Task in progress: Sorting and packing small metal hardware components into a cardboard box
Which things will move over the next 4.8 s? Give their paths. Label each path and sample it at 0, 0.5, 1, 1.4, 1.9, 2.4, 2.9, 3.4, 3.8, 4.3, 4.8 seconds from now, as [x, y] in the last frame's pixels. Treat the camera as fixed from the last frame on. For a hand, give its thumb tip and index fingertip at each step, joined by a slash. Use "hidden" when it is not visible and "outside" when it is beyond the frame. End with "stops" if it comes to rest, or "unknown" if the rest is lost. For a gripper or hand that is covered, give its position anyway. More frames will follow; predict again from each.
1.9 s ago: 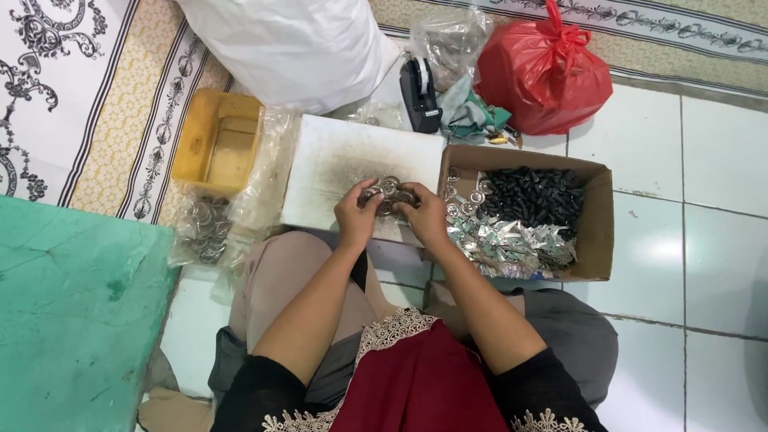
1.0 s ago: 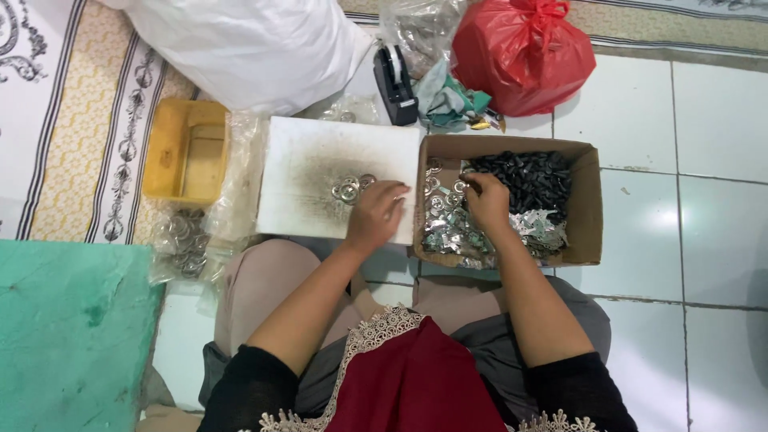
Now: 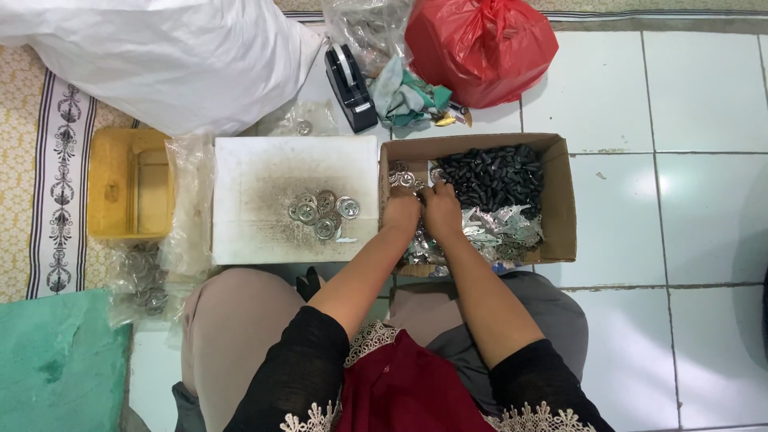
bunch of round silver metal discs: [421, 193] [430, 194] [413, 191] [349, 237] [326, 222] [313, 218] hidden hidden hidden hidden hidden
left hand: [406, 200]/[403, 196] [422, 192]/[421, 190] [409, 197]/[405, 179] [346, 243]/[334, 226] [319, 225]/[307, 215] [297, 219]/[289, 202] [328, 232]/[328, 221] [413, 215]/[416, 218] [406, 224]/[404, 213] [405, 205]/[408, 209] [420, 206]/[419, 194]
right hand: [421, 204]/[423, 194] [421, 202]/[425, 183] [417, 197]/[423, 192] [354, 239]/[361, 224] [330, 223]/[334, 209] [326, 214]/[326, 194] [424, 189]/[427, 178] [422, 212]/[420, 202] [408, 213]/[405, 200] [416, 209]/[415, 205] [434, 201]/[432, 192]

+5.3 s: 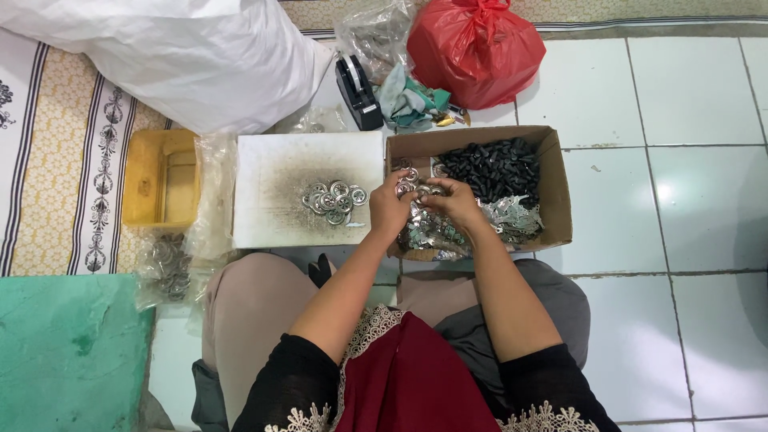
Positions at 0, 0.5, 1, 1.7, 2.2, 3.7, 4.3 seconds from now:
bunch of round silver metal discs: [418, 190] [418, 189] [404, 194] [334, 203] [322, 197] hidden hidden
left hand: [416, 196]/[407, 174] [416, 199]/[408, 174] [406, 199]/[401, 184] [331, 205]/[320, 197] [309, 195]/[304, 182] [418, 194]/[415, 168] [418, 194]/[417, 183]
right hand: [421, 200]/[427, 182] [423, 204]/[431, 176] [408, 204]/[414, 190] [341, 212]/[342, 192] [335, 197]/[331, 177] [427, 198]/[424, 174] [430, 198]/[430, 185]

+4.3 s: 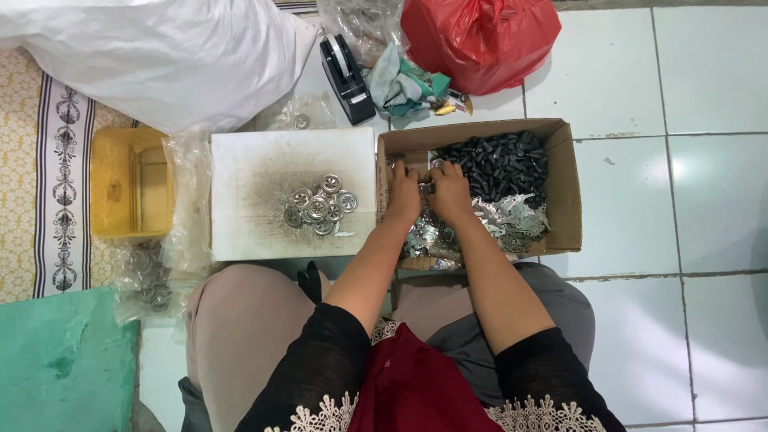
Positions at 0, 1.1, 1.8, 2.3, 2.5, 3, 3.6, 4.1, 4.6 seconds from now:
bunch of round silver metal discs: [425, 187] [374, 224] [311, 208] [299, 209] hidden hidden hidden hidden hidden
bunch of round silver metal discs: hidden hidden hidden hidden hidden [404, 183] [414, 175] [422, 169] [422, 167]
left hand: [416, 188]/[415, 176] [367, 231]/[360, 210] [300, 221]/[286, 208] [291, 219]/[281, 206] [304, 226]/[298, 214] [422, 215]/[430, 200] [420, 167]/[415, 161] [410, 174]/[401, 168] [410, 167]/[409, 168]
right hand: [430, 195]/[430, 181] [383, 227]/[388, 203] [318, 210]/[321, 193] [316, 201]/[302, 194] [369, 186]/[360, 177] [432, 196]/[424, 186] [412, 197]/[409, 185] [418, 188]/[419, 180] [421, 182]/[422, 175]

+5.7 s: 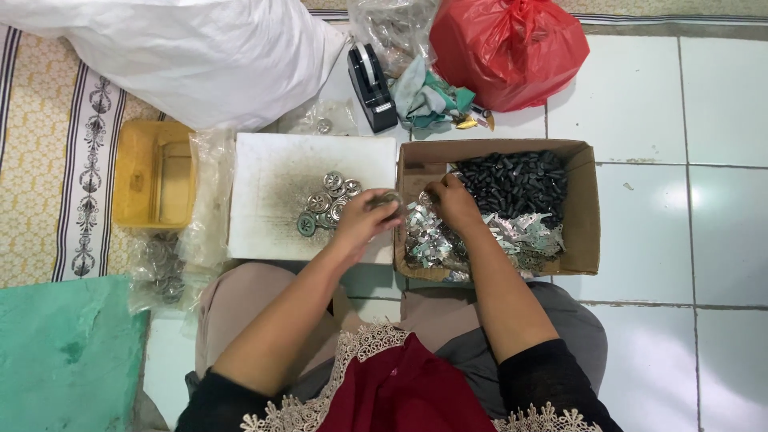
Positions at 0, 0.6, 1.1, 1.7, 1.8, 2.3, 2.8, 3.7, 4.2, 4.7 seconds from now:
bunch of round silver metal discs: [389, 204] [335, 218] [333, 209] [311, 194] [314, 191] hidden hidden hidden hidden hidden
bunch of round silver metal discs: hidden hidden hidden hidden hidden hidden hidden [462, 176] [479, 168] [452, 182]
left hand: [395, 207]/[390, 194] [339, 220]/[330, 208] [324, 210]/[316, 201] [291, 206]/[281, 180] [290, 206]/[281, 181] [328, 207]/[325, 191] [438, 208]/[439, 205] [431, 207]/[434, 195] [444, 202]/[438, 198] [445, 190]/[439, 171]
right hand: [436, 208]/[430, 190] [425, 184]/[433, 171] [339, 213]/[344, 199] [326, 195]/[330, 181] [335, 194]/[335, 183] [451, 177]/[451, 167] [458, 180]/[455, 172] [456, 181]/[464, 173] [476, 167]/[484, 156] [460, 181]/[465, 166]

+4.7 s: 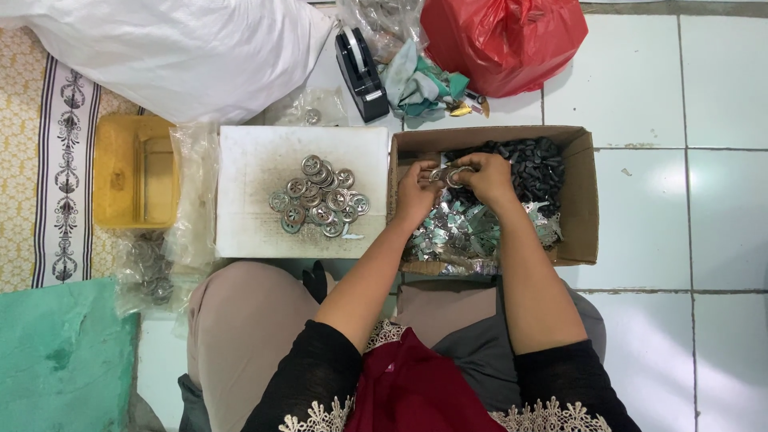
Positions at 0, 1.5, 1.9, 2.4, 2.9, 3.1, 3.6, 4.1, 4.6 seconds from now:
bunch of round silver metal discs: [446, 175] [301, 200] [304, 201] hidden hidden hidden hidden hidden hidden
bunch of round silver metal discs: hidden hidden hidden hidden [440, 181] [442, 174] [445, 166] [442, 175] [426, 214]
left hand: [439, 184]/[433, 165] [296, 206]/[287, 194] [282, 206]/[271, 198] [423, 219]/[428, 209] [442, 186]/[441, 176] [445, 184]/[442, 173] [460, 173]/[446, 163] [445, 178]/[434, 164] [421, 211]/[427, 199]
right hand: [455, 174]/[459, 158] [317, 194]/[319, 179] [346, 183]/[339, 168] [468, 181]/[465, 173] [459, 186]/[470, 175] [463, 183]/[474, 172] [484, 178]/[490, 169] [470, 189]/[486, 168] [466, 187]/[474, 174]

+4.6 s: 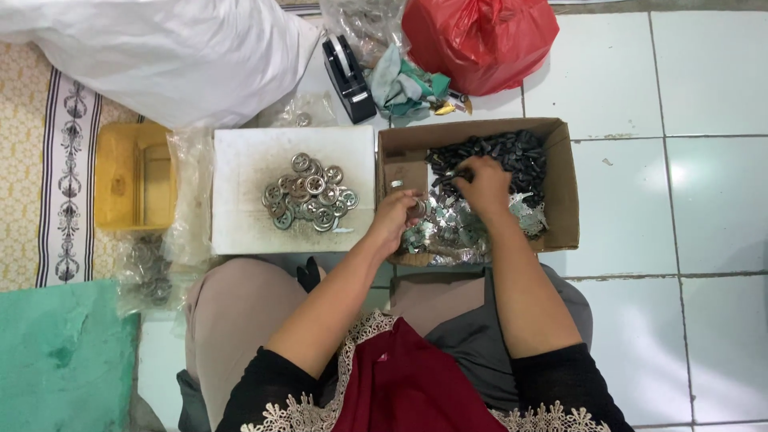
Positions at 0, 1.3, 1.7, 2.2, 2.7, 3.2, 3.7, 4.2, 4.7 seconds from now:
bunch of round silver metal discs: [418, 208] [391, 207] [391, 207] [395, 209] [394, 210] [395, 210] [409, 206] [421, 208] [370, 214]
left hand: [413, 204]/[419, 193] [398, 208]/[398, 193] [398, 210]/[398, 194] [402, 217]/[400, 200] [398, 215]/[398, 199] [398, 215]/[399, 200] [414, 215]/[407, 194] [413, 216]/[399, 200] [361, 225]/[352, 205]
right hand: [457, 181]/[463, 168] [418, 221]/[416, 216] [419, 231]/[420, 218] [417, 224]/[415, 222] [417, 237]/[413, 218] [414, 227]/[410, 216] [424, 212]/[420, 185] [438, 208]/[447, 189] [386, 216]/[389, 191]

